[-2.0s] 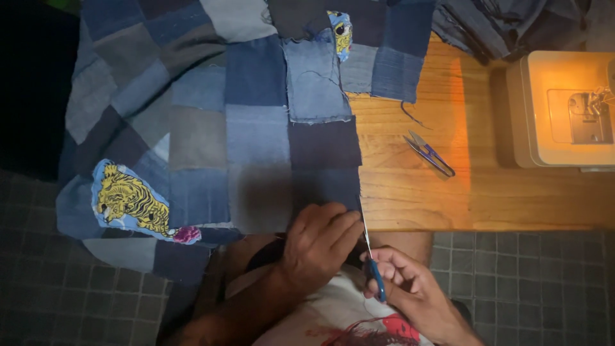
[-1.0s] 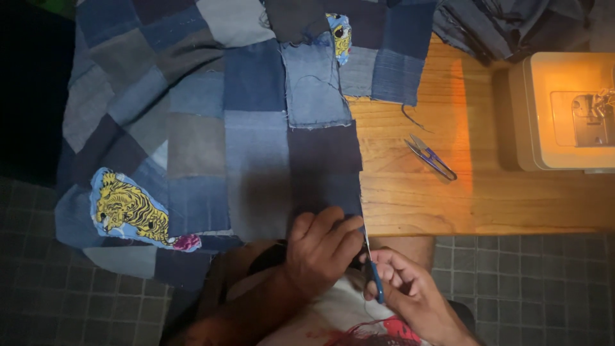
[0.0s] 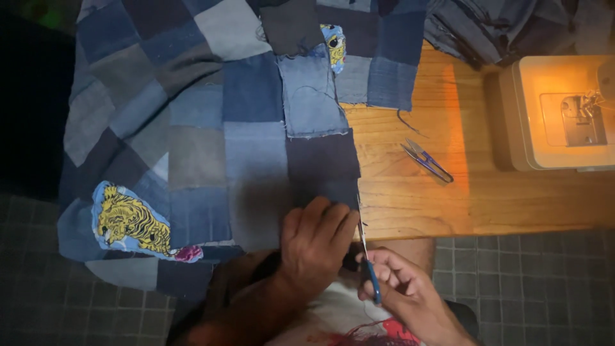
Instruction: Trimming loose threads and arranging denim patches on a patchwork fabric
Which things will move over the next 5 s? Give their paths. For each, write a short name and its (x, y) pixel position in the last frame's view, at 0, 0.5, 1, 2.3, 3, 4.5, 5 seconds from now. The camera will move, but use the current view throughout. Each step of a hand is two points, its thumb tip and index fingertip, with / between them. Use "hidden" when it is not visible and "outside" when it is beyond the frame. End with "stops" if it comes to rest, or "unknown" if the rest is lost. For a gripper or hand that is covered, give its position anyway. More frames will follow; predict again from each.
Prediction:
blue-handled scissors: (367, 259) (369, 256) (369, 254) (369, 238) (363, 239) (369, 228) (370, 222)
left hand: (352, 220)/(354, 216) (353, 218)/(354, 217) (353, 223)/(356, 219) (351, 214)/(349, 213) (351, 182)/(347, 192) (351, 185)/(351, 180) (356, 187)/(351, 186)
right hand: (373, 277)/(360, 259) (374, 275)/(360, 257) (372, 280)/(361, 260) (373, 260)/(363, 241) (360, 263)/(355, 242) (372, 252)/(363, 230) (376, 243)/(364, 225)

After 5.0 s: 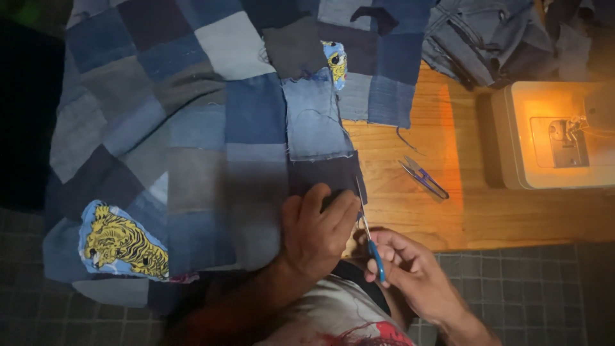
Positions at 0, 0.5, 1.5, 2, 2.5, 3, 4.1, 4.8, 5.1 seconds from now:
blue-handled scissors: (370, 239) (373, 237) (370, 230) (369, 223) (369, 220) (364, 225) (361, 206) (362, 216) (360, 221)
left hand: (359, 207)/(353, 205) (357, 206)/(357, 203) (356, 213)/(357, 204) (356, 216)/(359, 205) (353, 215)/(358, 205) (353, 194)/(349, 193) (355, 200)/(358, 193) (340, 188)/(346, 174) (338, 187)/(341, 185)
right hand: (377, 261)/(364, 241) (379, 258)/(366, 239) (377, 251)/(363, 230) (376, 247)/(362, 228) (377, 235)/(361, 224) (368, 246)/(357, 227) (363, 232)/(354, 214) (363, 243)/(352, 220) (361, 248)/(350, 225)

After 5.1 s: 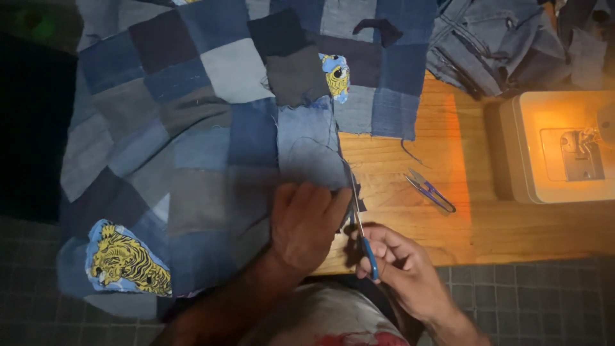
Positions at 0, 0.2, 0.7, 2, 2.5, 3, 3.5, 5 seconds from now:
blue-handled scissors: (362, 235) (362, 229) (361, 221) (414, 220) stops
purple thread snips: (430, 192) (430, 192) (430, 192) (430, 192) (418, 187) (332, 203) (337, 189) (342, 174)
denim patchwork fabric: (217, 185) (217, 185) (217, 186) (212, 179) (214, 174) (201, 162) (199, 149) (194, 139)
left hand: (340, 201)/(342, 199) (343, 201)/(348, 195) (347, 203)/(350, 194) (318, 188)/(295, 183) (337, 159)/(345, 144) (331, 153)/(346, 149) (343, 145)/(353, 146) (341, 146)/(354, 148)
right hand: (363, 263)/(353, 238) (365, 252)/(354, 230) (366, 242)/(353, 228) (448, 236)/(432, 221) (410, 200)/(413, 186) (336, 220)/(343, 205) (334, 206)/(349, 198) (343, 187)/(338, 204)

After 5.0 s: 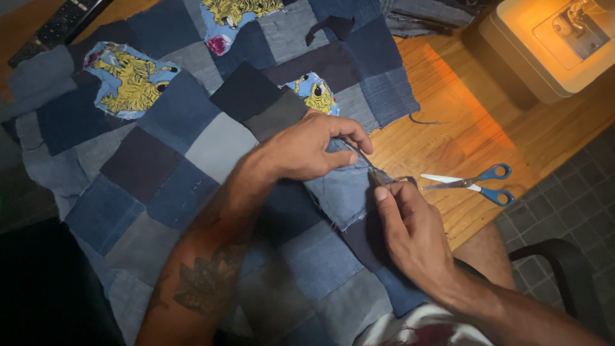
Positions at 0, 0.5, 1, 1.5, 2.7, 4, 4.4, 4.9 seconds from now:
purple thread snips: (381, 185) (379, 186) (378, 184) (380, 185) (379, 184) (376, 179) (378, 177) (395, 173)
left hand: (357, 157)/(370, 152) (360, 176)/(375, 155) (360, 175)/(377, 150) (360, 176)/(379, 150) (359, 176)/(379, 150) (359, 175)/(378, 149) (361, 174)/(380, 147) (363, 161)/(373, 154)
right hand: (380, 192)/(383, 210) (377, 191)/(379, 206) (373, 190)/(378, 197) (379, 191)/(378, 207) (378, 192)/(380, 210) (375, 188)/(377, 198) (385, 184)/(379, 193) (377, 176)/(382, 170)

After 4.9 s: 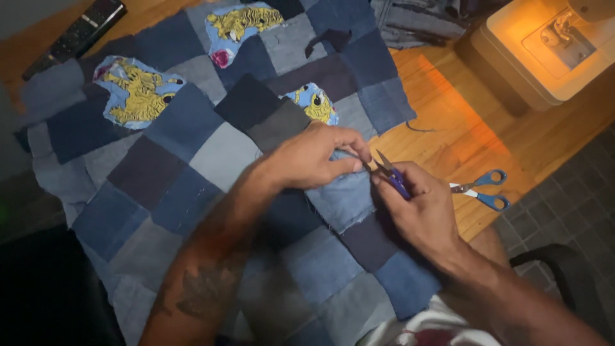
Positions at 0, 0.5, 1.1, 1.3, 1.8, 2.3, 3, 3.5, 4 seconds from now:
purple thread snips: (393, 177) (395, 178) (384, 166) (380, 165) (379, 165) (379, 164) (401, 155) (403, 152) (395, 160)
denim patchwork fabric: (227, 240) (227, 236) (224, 234) (223, 233) (223, 232) (224, 231) (230, 224) (240, 223) (245, 232)
left hand: (361, 165)/(371, 158) (365, 159)/(369, 158) (360, 160)/(362, 148) (360, 161)/(361, 148) (360, 162)/(360, 149) (361, 161)/(358, 148) (367, 189)/(357, 164) (367, 178)/(363, 165) (353, 168)/(347, 186)
right hand: (375, 179)/(380, 174) (400, 194)/(401, 166) (407, 184)/(388, 158) (408, 183)/(383, 157) (406, 175)/(377, 156) (397, 179)/(384, 150) (367, 166)/(371, 170) (383, 159)/(389, 175) (373, 176)/(368, 178)

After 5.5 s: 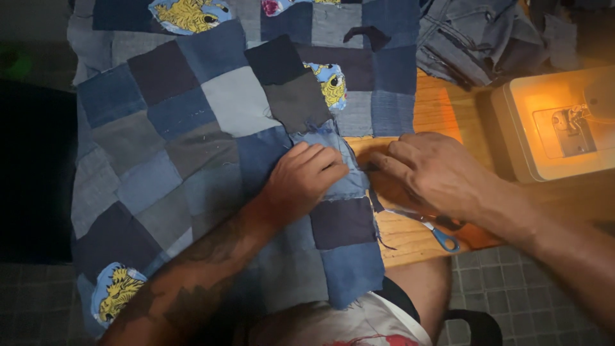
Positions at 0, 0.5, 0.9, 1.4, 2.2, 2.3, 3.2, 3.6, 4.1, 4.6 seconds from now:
purple thread snips: (371, 169) (376, 157) (384, 158) (390, 155) (374, 172) (373, 172) (374, 170) (406, 149) (388, 156) (399, 153)
left hand: (345, 163)/(344, 174) (342, 160)/(346, 174) (344, 161)/(346, 173) (345, 167)/(350, 174) (329, 171)/(345, 173) (332, 168)/(343, 174) (334, 167)/(345, 173) (341, 168)/(346, 173) (362, 170)/(355, 167) (352, 165)/(345, 179)
right hand: (385, 169)/(370, 157) (386, 164)/(378, 152) (360, 170)/(369, 180) (369, 166)/(373, 174) (386, 180)/(376, 161) (381, 182)/(372, 160) (387, 178)/(371, 156) (385, 163)/(388, 162) (365, 170)/(366, 175) (375, 164)/(382, 171)

